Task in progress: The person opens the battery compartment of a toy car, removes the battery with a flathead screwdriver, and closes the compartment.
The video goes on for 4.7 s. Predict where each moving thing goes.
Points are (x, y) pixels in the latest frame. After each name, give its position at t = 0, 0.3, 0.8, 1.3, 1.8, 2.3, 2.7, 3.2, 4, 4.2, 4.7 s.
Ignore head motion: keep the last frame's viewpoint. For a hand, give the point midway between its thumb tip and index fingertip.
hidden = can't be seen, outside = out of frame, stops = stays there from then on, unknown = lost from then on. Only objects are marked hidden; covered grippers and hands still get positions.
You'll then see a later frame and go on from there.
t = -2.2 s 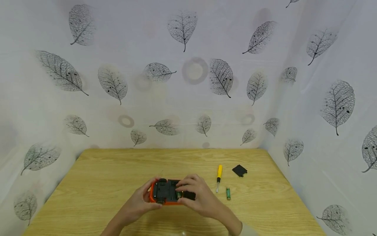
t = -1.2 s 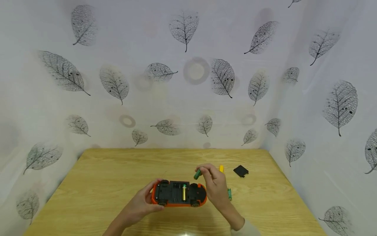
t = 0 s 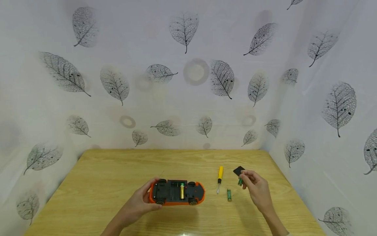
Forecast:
green battery: (241, 181) (243, 186) (240, 194) (238, 195) (238, 196) (237, 196) (233, 194) stops
right hand: (241, 175) (241, 179) (237, 188) (236, 189) (235, 191) (236, 190) (236, 189) (236, 188) (218, 174) (208, 175) (189, 182)

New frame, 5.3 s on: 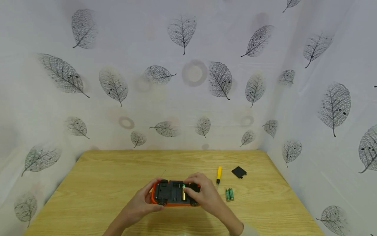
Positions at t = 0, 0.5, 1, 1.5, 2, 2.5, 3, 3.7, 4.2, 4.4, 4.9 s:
gold and green battery: (184, 193) (184, 193) (184, 190) (186, 188) (210, 175) (232, 175) (243, 178) (242, 186) (240, 192) (239, 193) (238, 194)
right hand: (182, 188) (183, 188) (183, 185) (187, 184) (210, 173) (232, 172) (243, 173) (241, 183) (239, 188) (239, 190) (237, 191)

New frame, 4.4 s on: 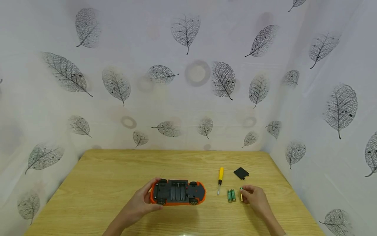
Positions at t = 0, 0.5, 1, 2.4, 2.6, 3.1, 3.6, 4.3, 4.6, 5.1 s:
black battery cover: (241, 173) (241, 173) (241, 173) (241, 173) (241, 173) (241, 173) (241, 173) (243, 171) (241, 168) (233, 166)
right hand: (241, 191) (239, 192) (238, 192) (248, 177) (247, 175) (244, 174) (243, 174) (244, 173) (243, 170) (234, 167)

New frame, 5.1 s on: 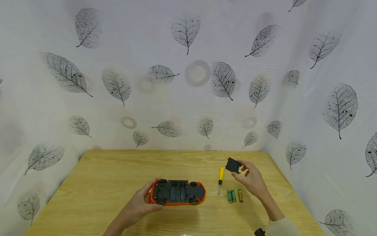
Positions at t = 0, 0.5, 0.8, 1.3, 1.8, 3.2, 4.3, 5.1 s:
black battery cover: (233, 166) (217, 173) (207, 178) (192, 185) (186, 188) (182, 190) stops
right hand: (234, 167) (217, 175) (208, 180) (193, 186) (187, 190) (182, 192) (181, 191) (184, 189)

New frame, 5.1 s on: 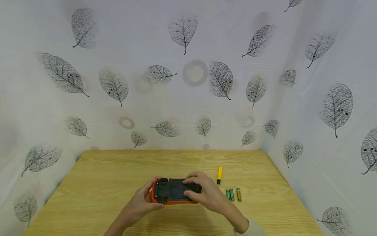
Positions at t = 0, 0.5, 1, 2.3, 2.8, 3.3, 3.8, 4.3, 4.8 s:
left hand: (163, 190) (163, 189) (164, 190) (160, 187) (161, 188) (160, 185) (158, 178) stops
right hand: (183, 188) (182, 188) (183, 188) (198, 183) (197, 187) stops

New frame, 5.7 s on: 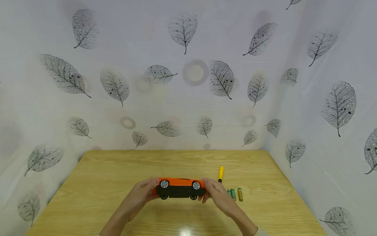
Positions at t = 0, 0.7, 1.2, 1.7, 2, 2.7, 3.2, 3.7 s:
left hand: (162, 180) (161, 182) (161, 182) (162, 182) (162, 183) (163, 187) (163, 189) (163, 192)
right hand: (198, 183) (196, 185) (197, 185) (196, 186) (195, 188) (193, 188) (193, 190) (192, 192)

